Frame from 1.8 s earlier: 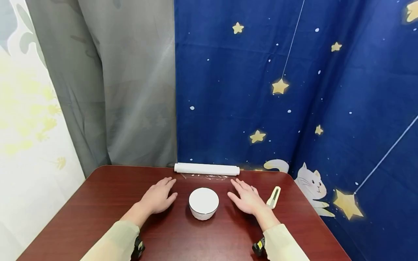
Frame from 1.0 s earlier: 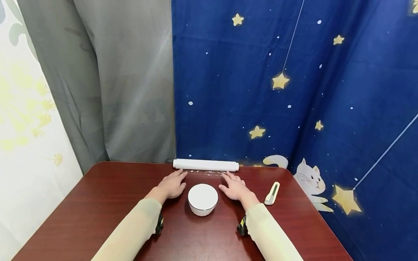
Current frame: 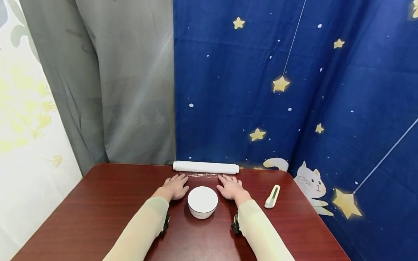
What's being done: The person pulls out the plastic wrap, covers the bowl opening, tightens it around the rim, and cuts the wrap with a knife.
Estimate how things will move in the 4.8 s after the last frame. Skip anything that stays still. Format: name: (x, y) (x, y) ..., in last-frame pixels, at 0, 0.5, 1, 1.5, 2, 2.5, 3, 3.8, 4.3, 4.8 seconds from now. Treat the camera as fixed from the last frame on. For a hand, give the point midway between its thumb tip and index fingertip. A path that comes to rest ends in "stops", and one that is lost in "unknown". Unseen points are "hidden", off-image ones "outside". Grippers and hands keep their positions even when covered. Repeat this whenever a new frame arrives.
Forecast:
left hand: (184, 183) (182, 184) (181, 184) (178, 184) (180, 177) (180, 179) (180, 178) (179, 176) (176, 173) (177, 169)
right hand: (214, 181) (216, 183) (218, 184) (218, 184) (221, 182) (220, 174) (219, 178) (220, 179) (221, 176) (222, 172)

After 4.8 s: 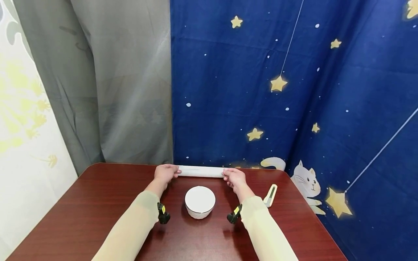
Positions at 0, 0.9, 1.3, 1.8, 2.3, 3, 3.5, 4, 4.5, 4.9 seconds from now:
roll of plastic wrap: (201, 172) (201, 172) (201, 171) (202, 172) (202, 173) (201, 175) (202, 176) (202, 179) (203, 181) (203, 183)
left hand: (174, 168) (174, 161) (174, 158) (174, 157) (173, 158) (173, 158) (172, 165) (170, 170) (168, 177) (168, 182)
right hand: (219, 172) (222, 164) (223, 162) (225, 161) (226, 162) (227, 163) (229, 172) (229, 177) (230, 183) (231, 186)

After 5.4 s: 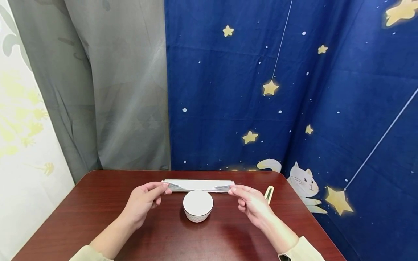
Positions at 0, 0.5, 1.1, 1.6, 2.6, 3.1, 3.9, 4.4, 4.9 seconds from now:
left hand: (164, 187) (164, 192) (163, 203) (162, 209) (163, 230) (161, 235) (162, 226) (166, 223) (173, 219)
right hand: (227, 189) (228, 194) (227, 205) (227, 211) (225, 230) (224, 236) (222, 225) (214, 222) (212, 219)

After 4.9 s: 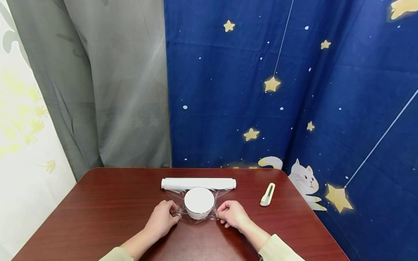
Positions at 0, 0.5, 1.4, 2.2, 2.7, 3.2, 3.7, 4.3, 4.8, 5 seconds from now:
left hand: (174, 216) (177, 202) (179, 197) (177, 197) (181, 203) (180, 205) (187, 207) (194, 204) stops
right hand: (213, 216) (212, 205) (209, 199) (211, 198) (208, 204) (211, 204) (210, 206) (209, 205) (212, 205) (216, 190)

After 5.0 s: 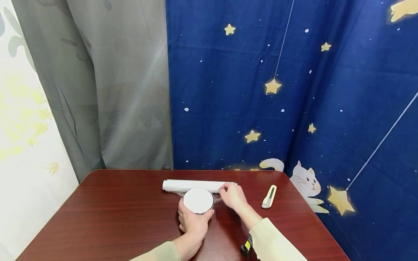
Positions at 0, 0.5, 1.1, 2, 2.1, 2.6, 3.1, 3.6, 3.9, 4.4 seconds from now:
roll of plastic wrap: (200, 186) (199, 186) (200, 187) (211, 188) (213, 189) (219, 195) (221, 202) stops
left hand: (193, 205) (193, 205) (193, 205) (194, 203) (194, 203) (193, 202) (190, 200) (185, 199) stops
right hand: (217, 192) (207, 180) (206, 186) (220, 193) (221, 195) (225, 203) (221, 208) stops

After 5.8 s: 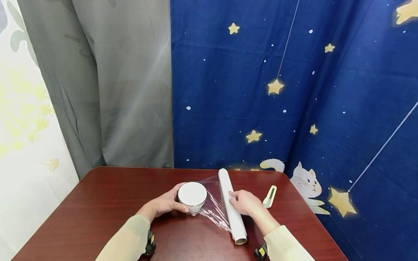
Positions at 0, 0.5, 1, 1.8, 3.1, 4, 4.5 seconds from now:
roll of plastic wrap: (231, 202) (236, 202) (237, 202) (240, 202) stops
right hand: (226, 197) (232, 200) (231, 198) (235, 200) (241, 200) (241, 207) (241, 208)

